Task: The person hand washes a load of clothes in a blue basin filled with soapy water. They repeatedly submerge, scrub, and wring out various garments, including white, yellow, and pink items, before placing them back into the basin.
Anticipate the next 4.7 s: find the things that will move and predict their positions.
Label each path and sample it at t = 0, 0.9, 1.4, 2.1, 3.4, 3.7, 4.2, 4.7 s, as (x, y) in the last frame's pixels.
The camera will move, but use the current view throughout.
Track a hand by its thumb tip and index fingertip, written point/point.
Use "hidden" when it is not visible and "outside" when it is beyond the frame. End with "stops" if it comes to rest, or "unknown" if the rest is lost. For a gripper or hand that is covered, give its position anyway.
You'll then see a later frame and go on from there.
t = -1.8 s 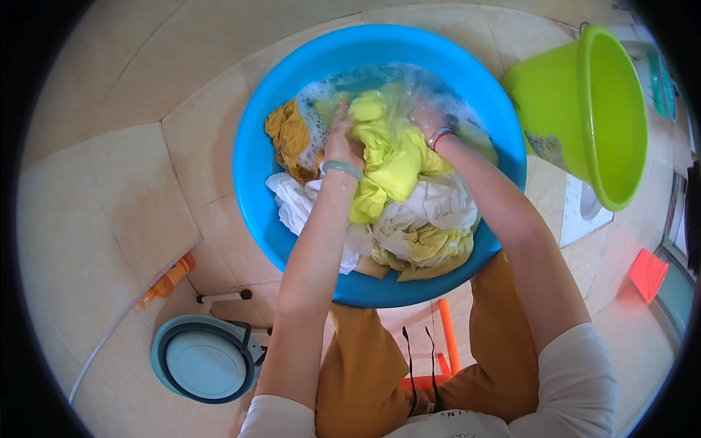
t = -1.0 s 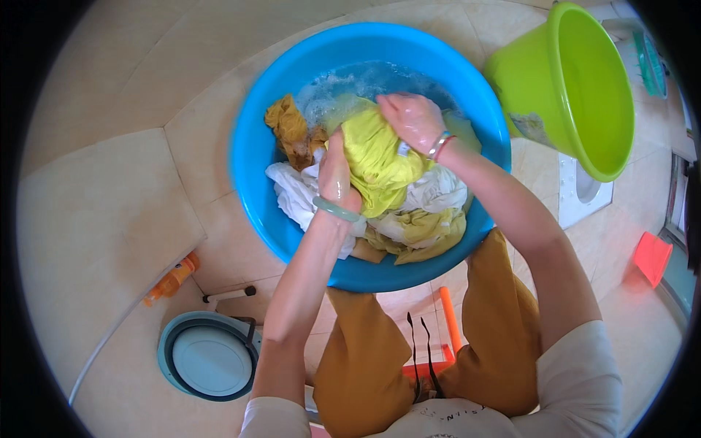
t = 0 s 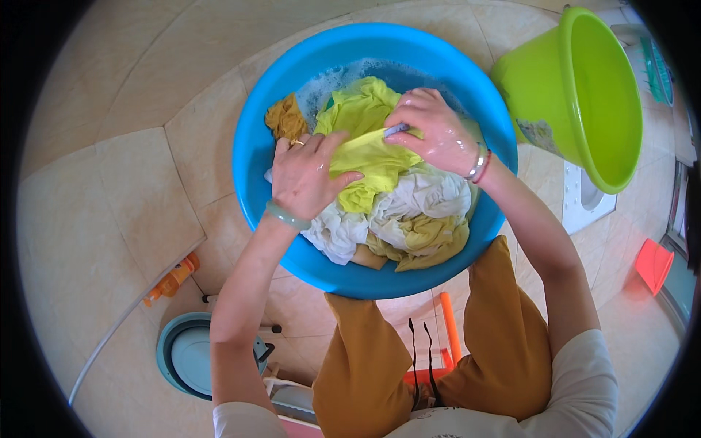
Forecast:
bright yellow-green shirt: (367, 142) (350, 202) (376, 131) (378, 140) (371, 146) (378, 148) stops
left hand: (347, 165)/(340, 147) (262, 242)/(278, 198) (327, 104)/(332, 85) (348, 139)/(358, 129) (358, 138)/(367, 134) (361, 136)/(373, 128) (360, 138)/(371, 141) (353, 132)/(365, 134)
right hand: (395, 139)/(392, 125) (436, 249)/(433, 173) (361, 169)/(343, 134) (329, 174)/(333, 174) (367, 116)/(373, 123) (367, 116)/(374, 115) (360, 129)/(371, 131) (378, 118)/(382, 118)

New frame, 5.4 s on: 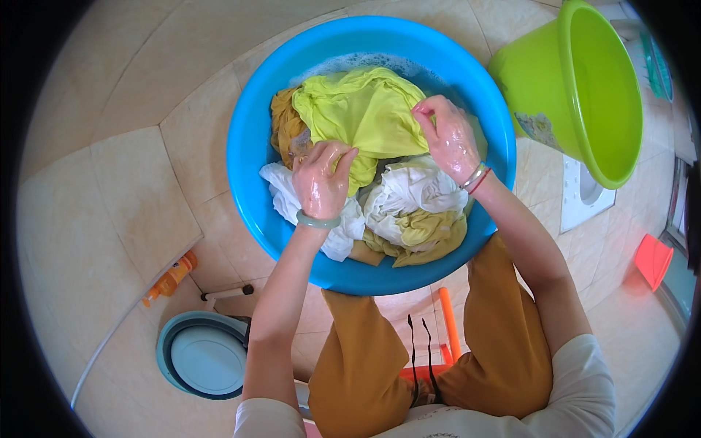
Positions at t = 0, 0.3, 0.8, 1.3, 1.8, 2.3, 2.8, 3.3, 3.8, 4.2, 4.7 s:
bright yellow-green shirt: (361, 118) (362, 119) (382, 138) (365, 120) (369, 121) (368, 125) (368, 125) (373, 129) (366, 126) (370, 137) (375, 126)
left hand: (353, 154)/(346, 152) (352, 154)/(344, 144) (330, 189)/(330, 174) (302, 97)/(354, 95) (355, 125)/(373, 120) (358, 135)/(374, 130) (359, 140)/(374, 131) (350, 129)/(370, 119) (362, 138)/(376, 129) (349, 148)/(362, 142) (375, 147)/(366, 120)
right hand: (417, 121)/(423, 113) (421, 127)/(426, 125) (494, 89)/(504, 70) (332, 185)/(330, 137) (365, 108)/(372, 114) (360, 109)/(372, 120) (362, 110)/(370, 118) (386, 88)/(390, 94) (365, 114)/(369, 117) (349, 134)/(364, 127) (412, 119)/(418, 115)

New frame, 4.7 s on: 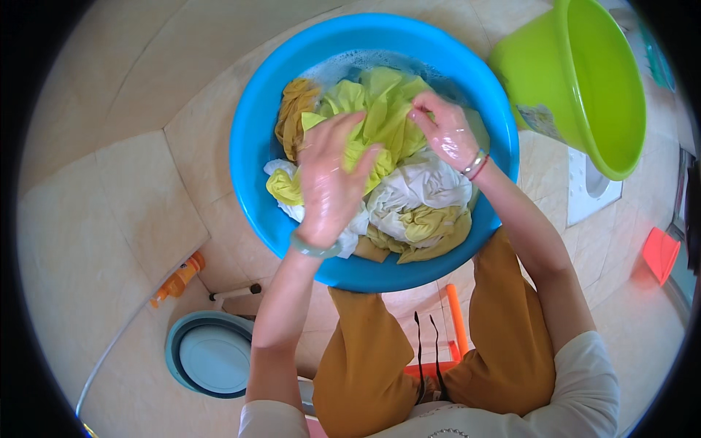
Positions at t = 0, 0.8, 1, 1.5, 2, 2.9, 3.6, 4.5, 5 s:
bright yellow-green shirt: (372, 123) (345, 120) (360, 138) (353, 131) (347, 134) (358, 113) (344, 114) (343, 137) (372, 195)
left hand: (372, 144)/(361, 117) (286, 99)/(331, 88) (326, 105)/(361, 102) (339, 137)/(351, 121) (336, 145)/(354, 141) (364, 178)/(363, 159) (255, 134)/(262, 120) (322, 234)/(319, 203) (267, 271)/(253, 249)
right hand: (409, 115)/(416, 110) (333, 148)/(330, 123) (322, 219)/(321, 201) (325, 177)/(330, 172) (324, 179)/(320, 170) (405, 121)/(398, 95) (369, 154)/(369, 137) (394, 152)/(390, 137) (537, 141)/(504, 81)

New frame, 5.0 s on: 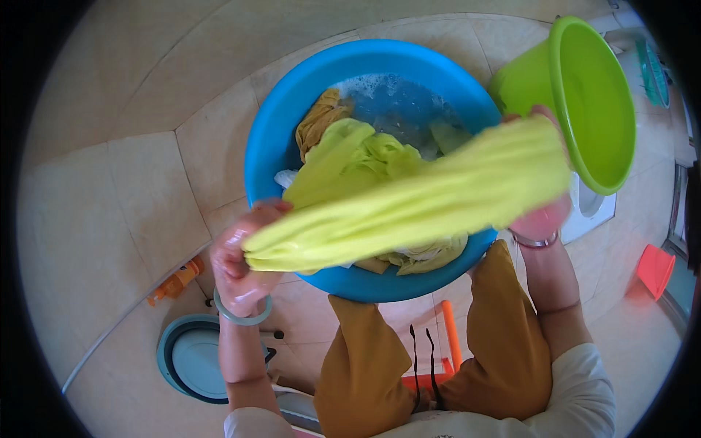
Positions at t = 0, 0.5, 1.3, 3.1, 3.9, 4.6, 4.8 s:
bright yellow-green shirt: (389, 197) (398, 165) (388, 168) (389, 163) (353, 157) (391, 162) (403, 158)
left hand: (284, 265)/(273, 242) (350, 128)/(367, 108) (370, 150)/(373, 152) (358, 146)/(354, 134) (297, 183)/(287, 138) (341, 123)/(368, 117) (372, 134)/(385, 143)
right hand: (528, 156)/(502, 106) (353, 240)/(341, 212) (367, 139)/(376, 140) (428, 120)/(433, 110) (443, 144)/(434, 111) (356, 232)/(344, 215) (384, 117)/(399, 124)

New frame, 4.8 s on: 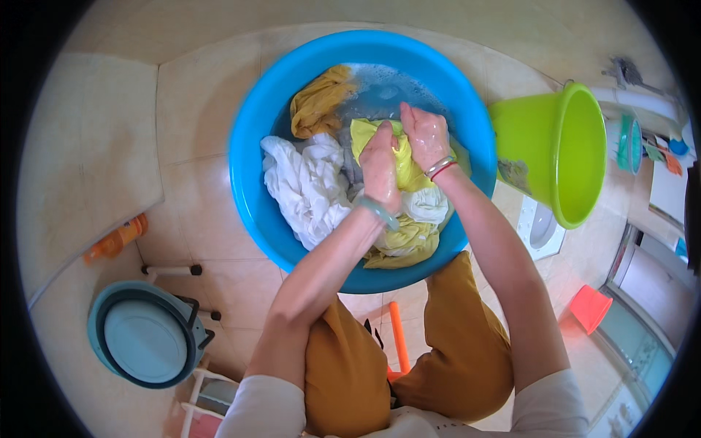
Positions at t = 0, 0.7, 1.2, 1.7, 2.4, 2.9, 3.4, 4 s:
bright yellow-green shirt: (400, 155) (400, 155) (402, 156) (400, 150) (382, 150) (386, 152) (380, 152) (374, 145)
left hand: (377, 125)/(388, 137) (357, 145)/(370, 145) (351, 144)/(359, 156) (343, 138)/(352, 148) (326, 135)/(345, 134) (333, 122)/(352, 127) (323, 129)/(335, 139) (367, 124)/(353, 99)
right hand: (393, 113)/(402, 124) (359, 138)/(367, 145) (356, 135)/(366, 144) (350, 133)/(356, 136) (326, 164)/(334, 163) (335, 191)/(334, 177) (326, 171)/(332, 168) (375, 125)/(379, 106)

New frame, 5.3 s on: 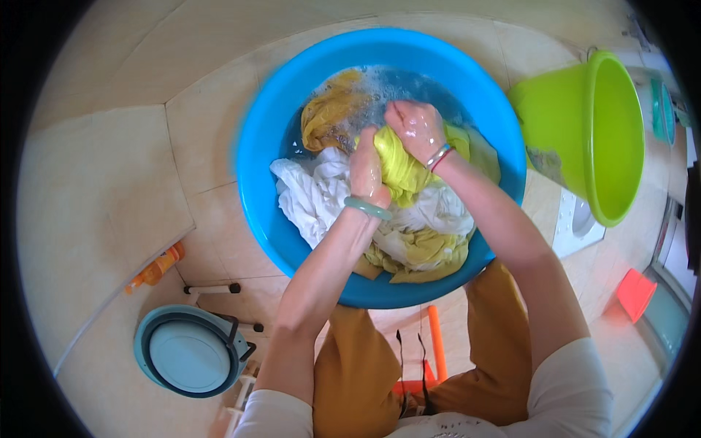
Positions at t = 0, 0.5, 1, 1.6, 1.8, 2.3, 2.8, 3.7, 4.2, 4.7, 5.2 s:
bright yellow-green shirt: (403, 164) (399, 151) (409, 153) (392, 150) (387, 157) (408, 150) (426, 151) (405, 154) (438, 159) (426, 160) (388, 169)
left hand: (368, 125)/(383, 128) (363, 111)/(367, 112) (336, 107)/(368, 111) (354, 119)/(364, 113) (353, 122)/(343, 115) (350, 110)/(387, 112) (352, 126)/(369, 122) (344, 114)/(374, 113) (348, 140)/(371, 141) (382, 216)/(378, 186) (313, 186)/(315, 153)
right hand: (387, 107)/(394, 110) (394, 109)/(399, 99) (323, 200)/(335, 196) (399, 98)/(409, 102) (383, 131)/(391, 112) (340, 220)/(351, 206) (354, 138)/(366, 140) (345, 218)/(355, 206) (362, 147)/(373, 151) (382, 210)/(371, 193) (455, 149)/(452, 121)

